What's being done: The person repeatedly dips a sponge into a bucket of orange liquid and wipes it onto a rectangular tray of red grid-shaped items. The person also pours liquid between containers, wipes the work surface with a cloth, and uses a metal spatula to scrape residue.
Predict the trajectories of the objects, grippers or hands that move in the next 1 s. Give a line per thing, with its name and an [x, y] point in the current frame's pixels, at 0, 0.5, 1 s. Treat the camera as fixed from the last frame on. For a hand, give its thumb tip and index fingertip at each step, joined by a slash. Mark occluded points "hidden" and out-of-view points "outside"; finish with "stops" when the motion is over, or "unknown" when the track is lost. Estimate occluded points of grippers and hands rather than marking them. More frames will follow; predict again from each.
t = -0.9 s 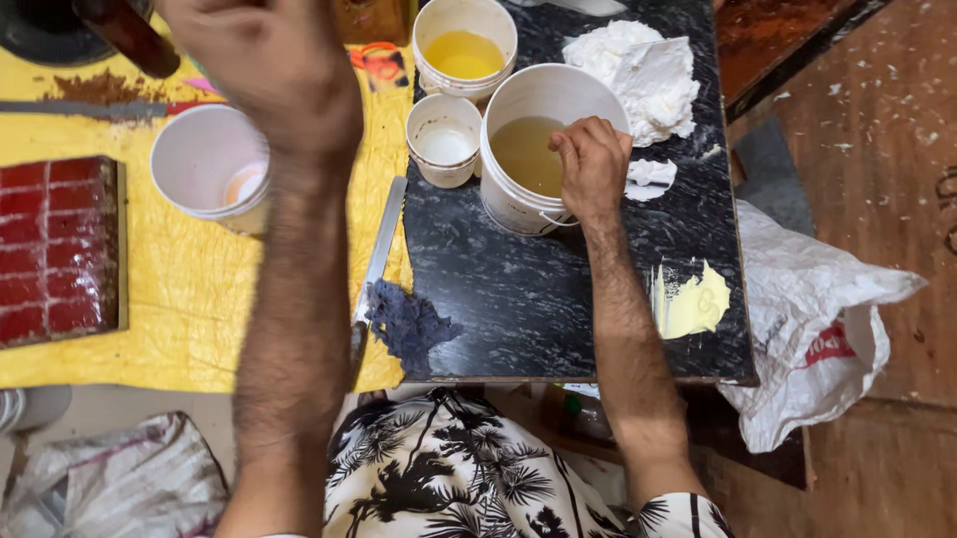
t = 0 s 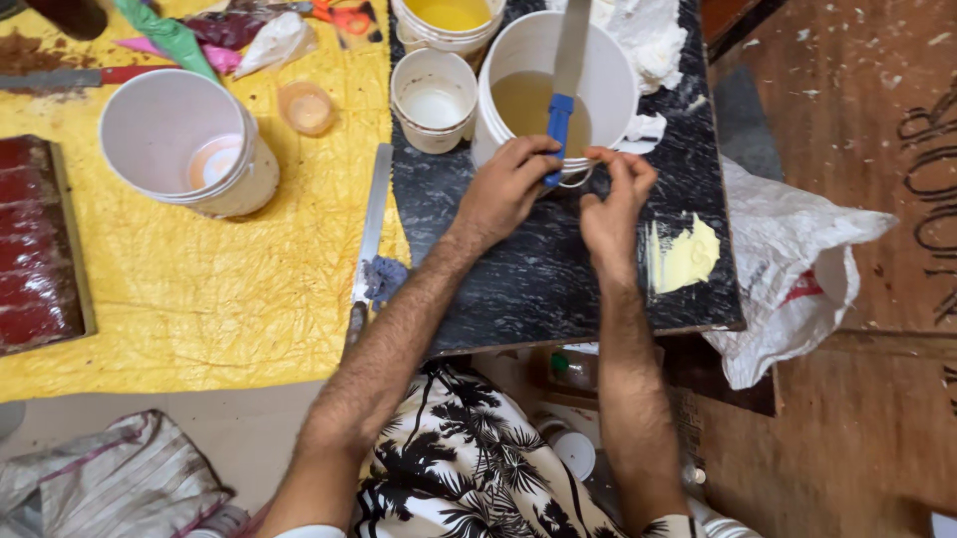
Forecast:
blue-handled metal spatula: [565, 82] [537, 99] [537, 99]
dark blue-grey cloth: [384, 279] [384, 279] [408, 309]
left hand: [545, 182]/[555, 162] [491, 226]/[495, 205] [421, 323]/[398, 287]
right hand: [586, 204]/[590, 152] [590, 213]/[562, 168] [547, 285]/[540, 246]

